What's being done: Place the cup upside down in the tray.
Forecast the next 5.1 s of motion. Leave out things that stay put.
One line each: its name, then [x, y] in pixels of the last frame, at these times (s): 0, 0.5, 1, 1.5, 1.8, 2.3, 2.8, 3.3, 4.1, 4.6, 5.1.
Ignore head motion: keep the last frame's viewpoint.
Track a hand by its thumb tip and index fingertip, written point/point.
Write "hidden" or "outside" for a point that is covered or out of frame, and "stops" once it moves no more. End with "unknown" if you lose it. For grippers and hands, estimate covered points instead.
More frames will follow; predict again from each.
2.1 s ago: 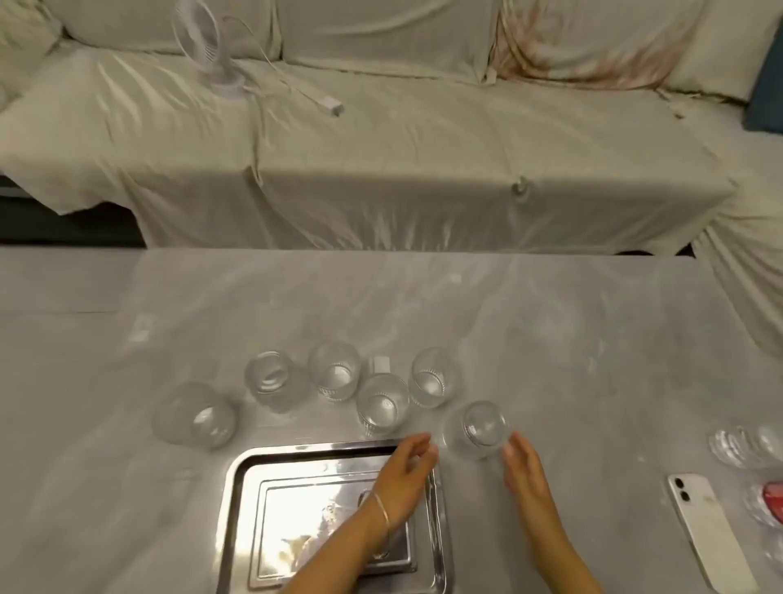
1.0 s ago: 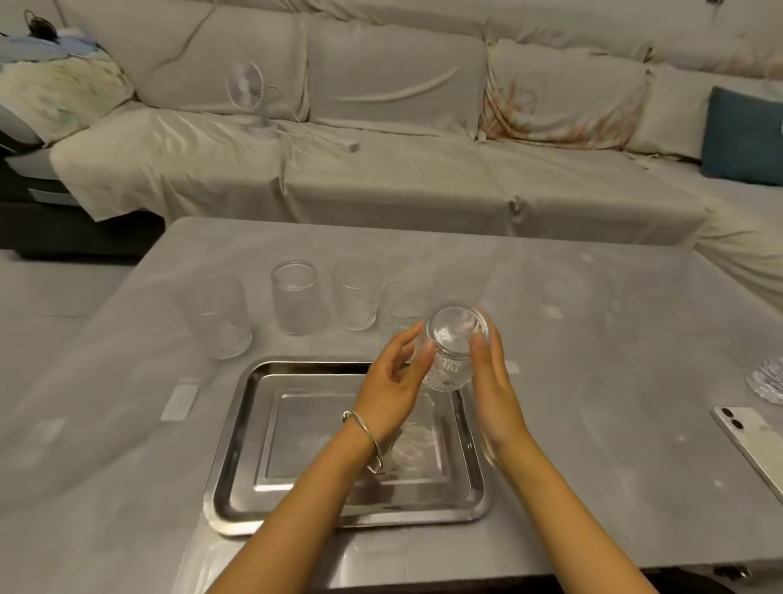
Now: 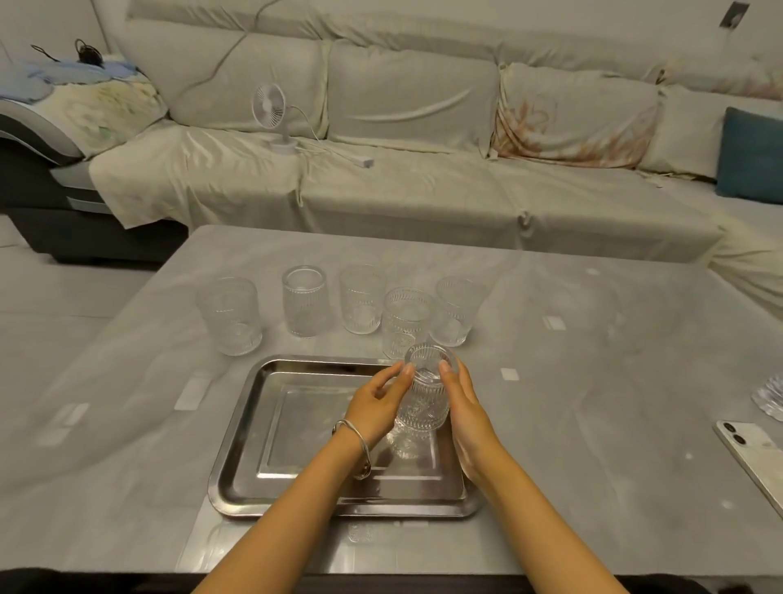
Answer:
ribbed clear glass cup: [407, 321] [407, 321] [406, 318] [382, 252] [378, 300] [340, 331] [348, 375] [358, 381] stops
ribbed clear glass cup: [456, 311] [456, 311] [456, 311] [456, 311] [456, 311] [456, 311] [456, 311] [456, 311] [456, 311] [452, 311] [435, 249]
left hand: [415, 369]/[409, 363] [402, 315]/[382, 295] [425, 323]/[390, 287] [361, 262]/[343, 239] [335, 283]/[351, 298] [336, 329]/[341, 312] [369, 393]/[342, 345] [376, 399]/[349, 349] [378, 298]/[365, 275] [391, 276]/[376, 253] [402, 239]/[397, 252]
right hand: [438, 361]/[435, 344] [445, 309]/[436, 311] [452, 306]/[428, 309] [424, 257]/[407, 259] [389, 287]/[386, 267] [404, 331]/[410, 288] [429, 369]/[427, 353] [428, 369]/[424, 357] [464, 305]/[478, 283] [432, 301]/[458, 270] [458, 229]/[449, 232]

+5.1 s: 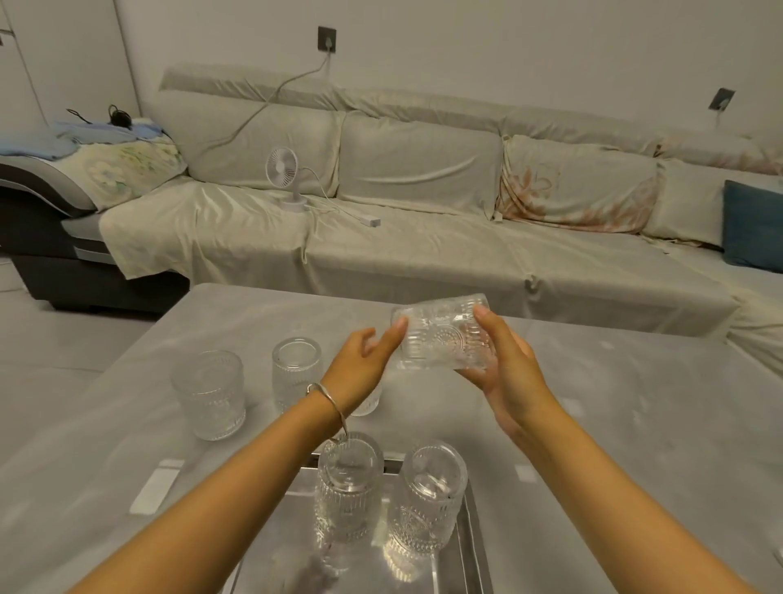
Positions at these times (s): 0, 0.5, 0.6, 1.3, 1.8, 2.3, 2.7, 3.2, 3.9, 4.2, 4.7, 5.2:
ribbed clear glass cup: [442, 332] [319, 375] [271, 390] [246, 476] [255, 483] [262, 484] stops
ribbed clear glass cup: [366, 397] [366, 397] [366, 397] [366, 397] [366, 397] [366, 397] [366, 397] [366, 397] [364, 367] [367, 325] [265, 474] [245, 560]
left hand: [406, 325]/[399, 331] [274, 356]/[289, 344] [244, 369]/[256, 349] [268, 466]/[251, 411] [280, 470]/[261, 422] [289, 476]/[270, 428] [289, 480]/[270, 425] [288, 367]/[277, 336] [310, 337]/[288, 318] [319, 340]/[326, 334] [215, 495]/[236, 410] outside/[234, 494]
right hand: [468, 315]/[457, 313] [372, 410]/[373, 365] [358, 435]/[356, 395] [335, 508]/[348, 427] [333, 503]/[346, 423] [334, 503]/[348, 423] [332, 502]/[348, 422] [340, 410]/[360, 358] [351, 355]/[379, 318] [385, 318]/[396, 302] [274, 481]/[264, 447] [250, 529]/[239, 510]

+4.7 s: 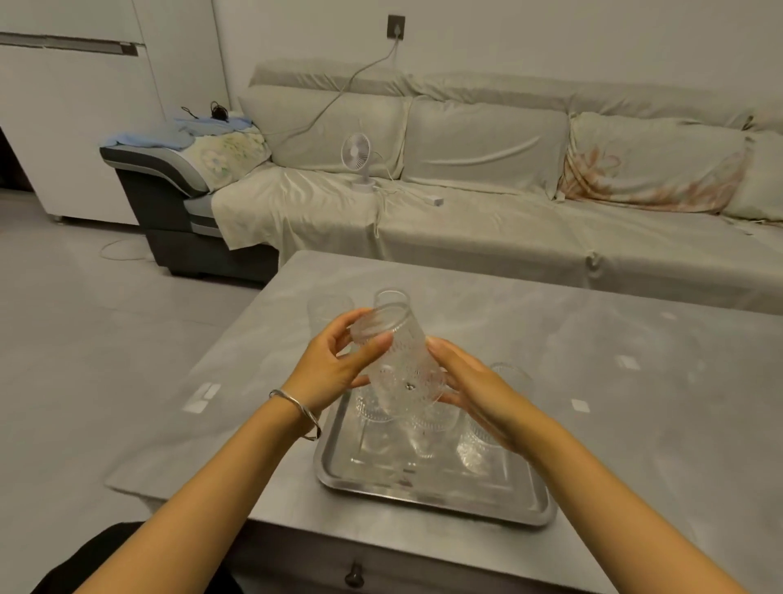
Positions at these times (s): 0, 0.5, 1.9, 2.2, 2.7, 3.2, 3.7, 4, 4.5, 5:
ribbed clear glass cup: [396, 358] [373, 423] [366, 438] stops
ribbed clear glass cup: [391, 303] [391, 303] [391, 303] [391, 303] [391, 315] [422, 263] [446, 378] [450, 414] [436, 442] [433, 444]
left hand: [389, 345]/[380, 313] [379, 425]/[373, 372] [352, 291]/[347, 275] [391, 295]/[375, 267] [404, 308]/[392, 291] [439, 254]/[421, 221] [471, 371]/[459, 309] [389, 379]/[368, 341] [387, 398]/[363, 362] [386, 398]/[362, 361]
right hand: [421, 342]/[400, 336] [388, 390]/[374, 385] [418, 308]/[411, 299] [418, 294]/[417, 297] [405, 302]/[400, 311] [438, 245]/[421, 267] [468, 358]/[450, 366] [475, 401]/[460, 405] [444, 429]/[448, 421] [438, 427]/[446, 420]

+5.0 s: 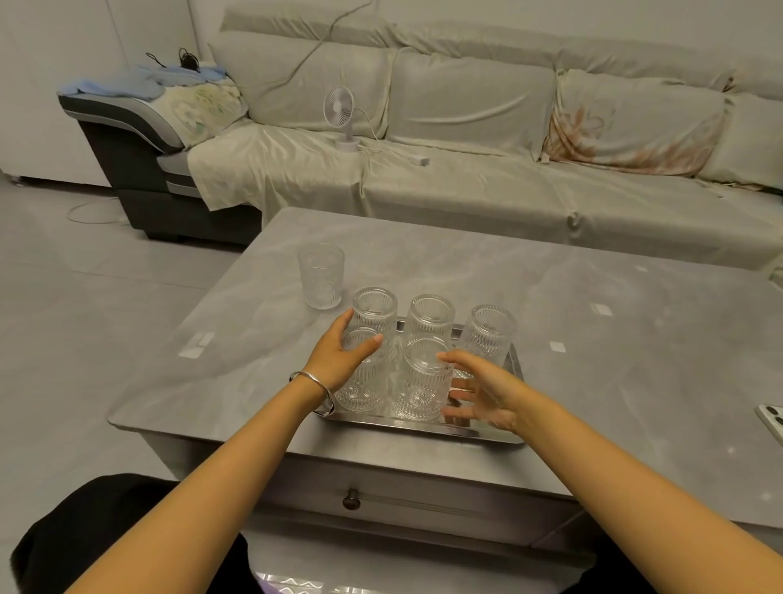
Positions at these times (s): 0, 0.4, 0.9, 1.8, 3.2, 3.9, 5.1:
ribbed clear glass cup: [322, 277] [322, 277] [322, 277] [320, 241] [502, 365] [493, 384] [488, 386]
left hand: [380, 336]/[355, 305] [374, 326]/[350, 298] [315, 268]/[290, 249] [328, 227]/[300, 217] [436, 343]/[427, 305] [435, 343]/[426, 305] [385, 392]/[347, 312]
right hand: [429, 360]/[436, 359] [436, 348]/[440, 342] [384, 285]/[388, 276] [382, 275]/[385, 264] [494, 365]/[500, 314] [478, 385]/[483, 334] [474, 414]/[516, 330]

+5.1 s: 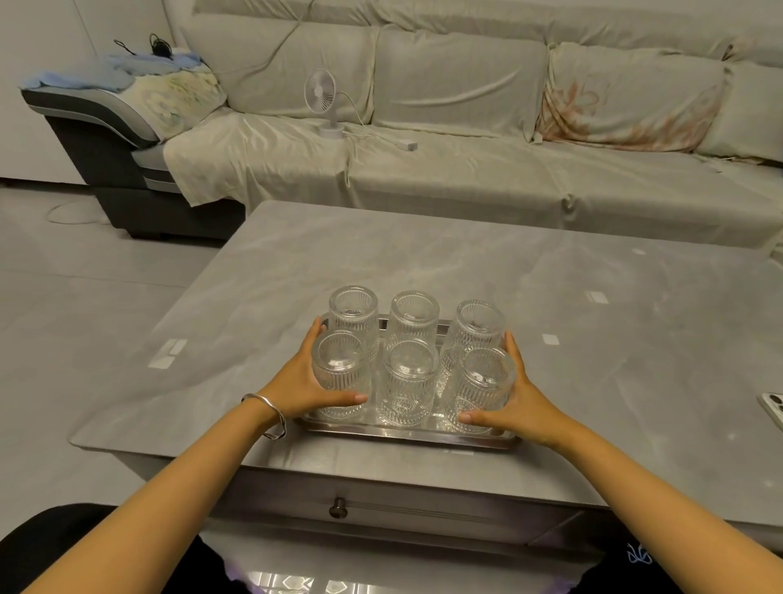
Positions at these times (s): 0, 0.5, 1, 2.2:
ribbed clear glass cup: [340, 374] [345, 373] [350, 370] [350, 387]
left hand: [365, 400]/[325, 313] [370, 401]/[341, 311] [375, 397]/[347, 311] [417, 395]/[416, 310]
right hand: [460, 420]/[505, 325] [453, 420]/[490, 325] [447, 415]/[489, 326] [444, 357]/[440, 321]

